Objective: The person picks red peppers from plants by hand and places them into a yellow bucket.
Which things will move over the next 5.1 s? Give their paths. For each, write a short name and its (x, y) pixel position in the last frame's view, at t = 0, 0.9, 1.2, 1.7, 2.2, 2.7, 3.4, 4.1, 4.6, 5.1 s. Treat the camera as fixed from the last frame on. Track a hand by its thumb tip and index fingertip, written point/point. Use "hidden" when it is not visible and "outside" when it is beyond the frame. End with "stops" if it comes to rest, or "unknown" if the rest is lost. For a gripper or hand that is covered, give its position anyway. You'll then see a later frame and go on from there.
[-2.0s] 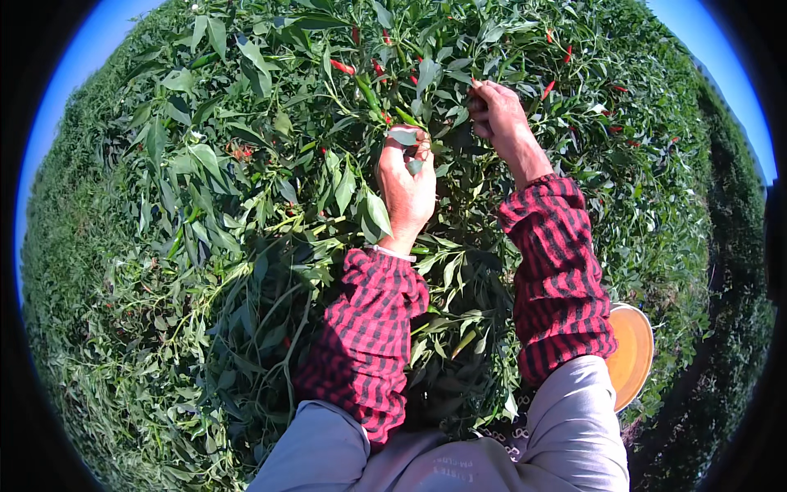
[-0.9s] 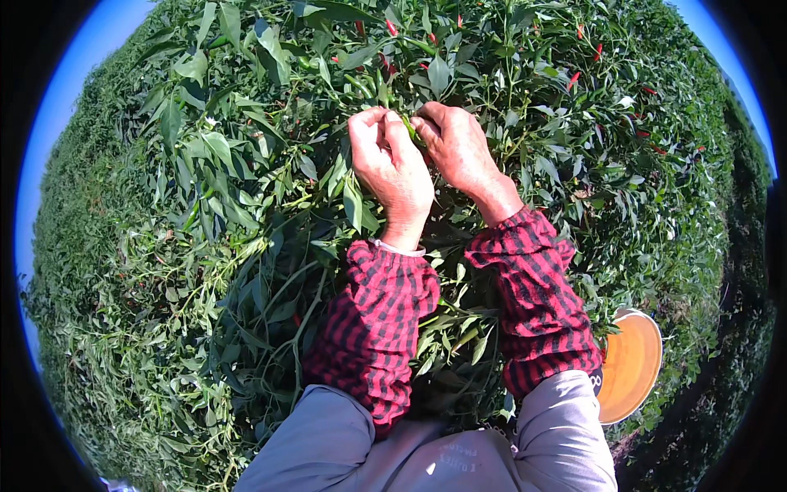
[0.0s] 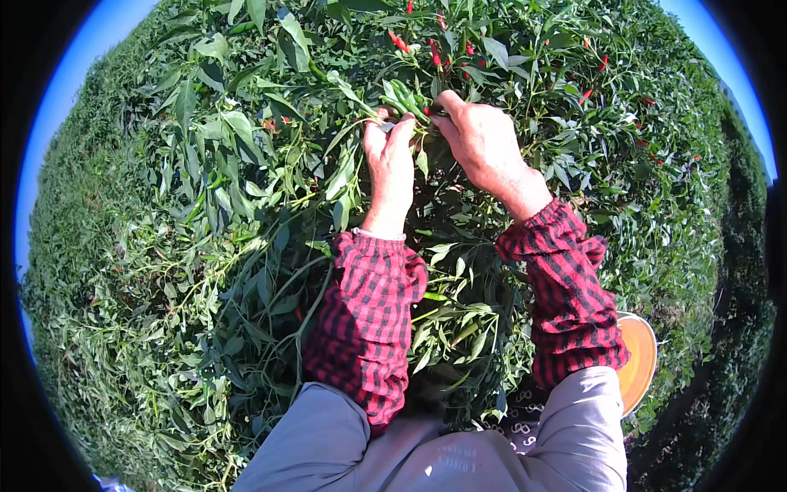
handful of red peppers: hidden (468, 99) (466, 103) (463, 110) (448, 84) (654, 344) hidden hidden hidden hidden
left hand: (408, 117)/(400, 109) (422, 128)/(419, 113) (424, 123)/(421, 109) (419, 113)/(412, 98) (429, 121)/(425, 109) (413, 120)/(418, 106) (417, 132)/(415, 115) (410, 131)/(412, 117) (422, 127)/(424, 116) (418, 131)/(420, 117)
right hand: (442, 119)/(452, 113) (467, 79)/(467, 92) (408, 55)/(416, 45) (466, 83)/(458, 101) (449, 70)/(448, 82) (654, 352)/(655, 346) (462, 97)/(469, 84) (497, 80)/(482, 86) (480, 158)/(492, 150) (498, 112)/(490, 128)

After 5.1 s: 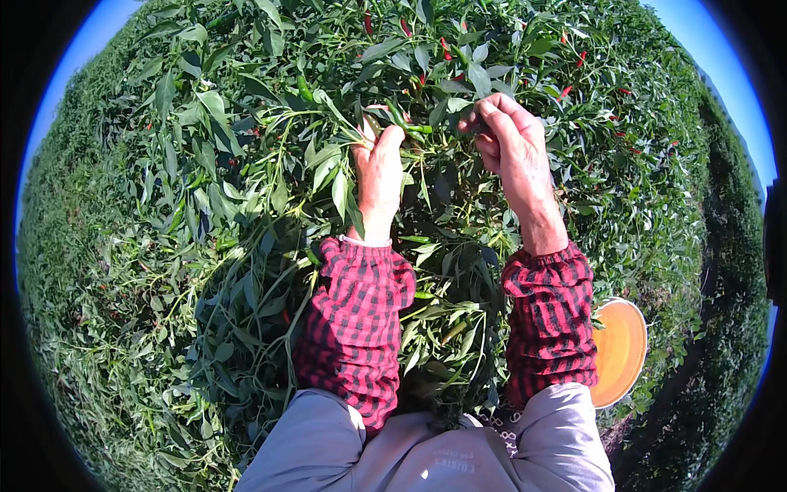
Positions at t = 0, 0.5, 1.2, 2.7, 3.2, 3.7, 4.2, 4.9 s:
handful of red peppers: hidden hidden hidden (431, 53) (446, 46) (432, 52) hidden hidden
left hand: (399, 129)/(401, 114) (404, 129)/(403, 120) (356, 85)/(314, 61) (376, 74)/(368, 68) (363, 77)/(364, 72) (382, 82)/(384, 73) (362, 100)/(356, 72) (341, 92)/(351, 83)
right hand: (479, 106)/(472, 122) (418, 88)/(427, 81) (411, 108)/(414, 108) (422, 64)/(430, 60) (437, 41)/(420, 66) (441, 41)/(431, 66) (638, 321)/(642, 317) (472, 25)/(470, 49)

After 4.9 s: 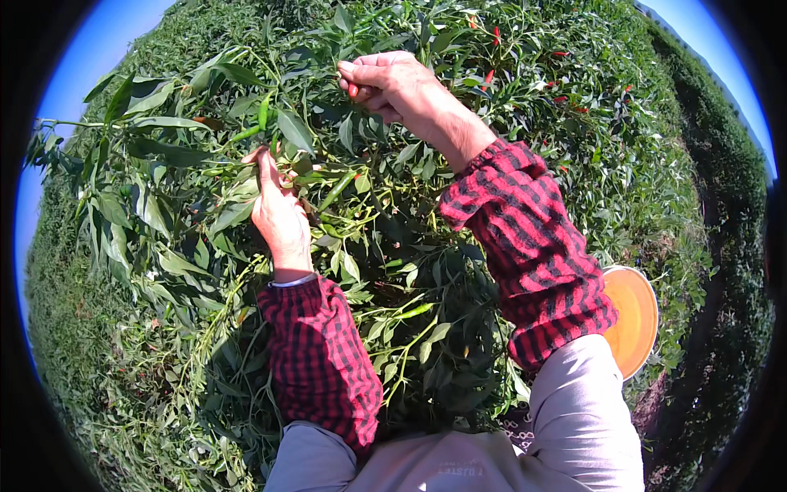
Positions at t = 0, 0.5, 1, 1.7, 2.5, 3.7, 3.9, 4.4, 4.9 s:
yellow plastic bucket: (628, 322) (628, 322) (628, 322) (628, 322) (628, 322) (628, 322) (628, 322) (602, 315) (609, 270)
left hand: (261, 161)/(272, 148) (254, 162)/(267, 149) (249, 165)/(264, 156) (382, 133)/(378, 126) (384, 149)/(388, 146) (388, 318)/(392, 308) (355, 284)/(371, 264) (581, 313)/(566, 309) (572, 259)/(568, 256)
right hand: (349, 59)/(356, 82) (483, 74)/(491, 82) (484, 81)/(478, 87) (407, 157)/(404, 141) (404, 115)/(410, 115) (611, 379)/(617, 373) (590, 410)/(592, 409) (618, 340)/(618, 341) (643, 288)/(649, 283)

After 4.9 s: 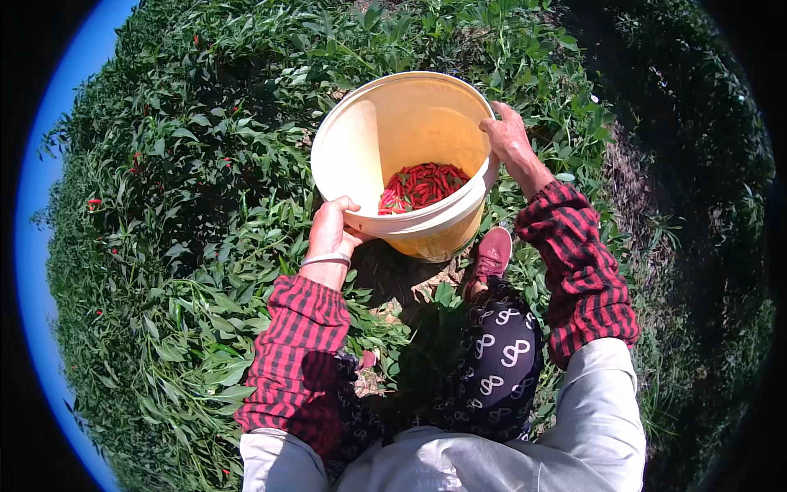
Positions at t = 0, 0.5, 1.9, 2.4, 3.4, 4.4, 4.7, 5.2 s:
yellow plastic bucket: (408, 162) (440, 92) (484, 95) (484, 95) (484, 95) (475, 73) (482, 67) (477, 70)
left hand: (353, 205)/(358, 196) (394, 92)/(394, 96) (404, 403)/(400, 403) (379, 411)/(374, 411) (420, 409)/(409, 413) (180, 419)/(160, 429) (182, 425)/(164, 436) (202, 445)/(187, 461)
right hand: (486, 121)/(493, 103) (502, 59)/(504, 51) (465, 272)/(468, 268) (512, 286)/(514, 279) (515, 250)/(512, 240) (430, 103)/(438, 94) (444, 107)/(445, 99) (444, 107)/(451, 105)

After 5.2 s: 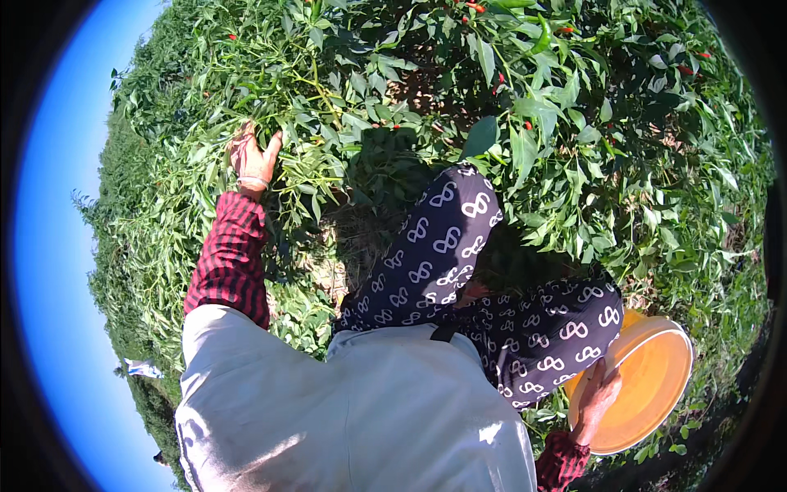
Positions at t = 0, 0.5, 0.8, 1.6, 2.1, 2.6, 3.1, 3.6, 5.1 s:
yellow plastic bucket: (630, 381) (588, 429) (579, 443) (585, 437) stops
left hand: (279, 133)/(253, 118) (256, 178)/(242, 177) (247, 189)/(234, 186) (259, 182)/(240, 164) (259, 187)/(233, 161) (422, 161)/(415, 152) (354, 242)/(357, 232) outside outside
right hand: (604, 360)/(607, 360) (545, 405)/(549, 406) (535, 414)/(547, 416) (379, 162)/(379, 149) (350, 149)/(352, 154) (402, 105)/(395, 106) outside outside outside

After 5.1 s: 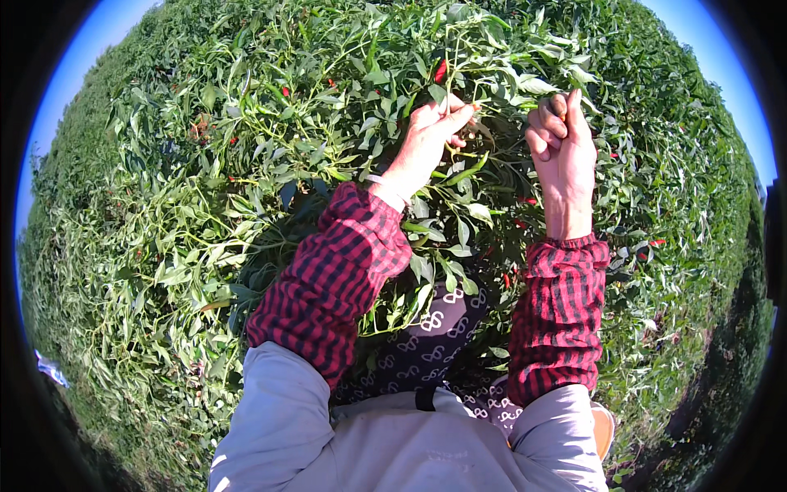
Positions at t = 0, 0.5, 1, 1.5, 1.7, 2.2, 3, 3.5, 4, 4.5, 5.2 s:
handful of red peppers: hidden (497, 61) (478, 71) (457, 82) (463, 76) (545, 100) (572, 123) (542, 152) (537, 121) hidden hidden
left hand: (473, 109)/(480, 118) (432, 93)/(427, 79) (435, 94)/(430, 91) (434, 111)/(432, 97) (416, 101)/(414, 98) (205, 144)/(207, 150) (523, 137)/(516, 146) (461, 144)/(467, 147) (471, 166)/(470, 151) (495, 211)/(502, 202) (484, 101)/(478, 93)
right hand: (574, 92)/(557, 114) (488, 66)/(478, 67) (448, 74)/(456, 81) (444, 81)/(448, 82) (453, 59)/(445, 84) (534, 95)/(539, 104) (575, 107)/(566, 112) (541, 150)/(545, 140) (518, 114)/(513, 134) (482, 122)/(486, 120) (505, 106)/(496, 107)

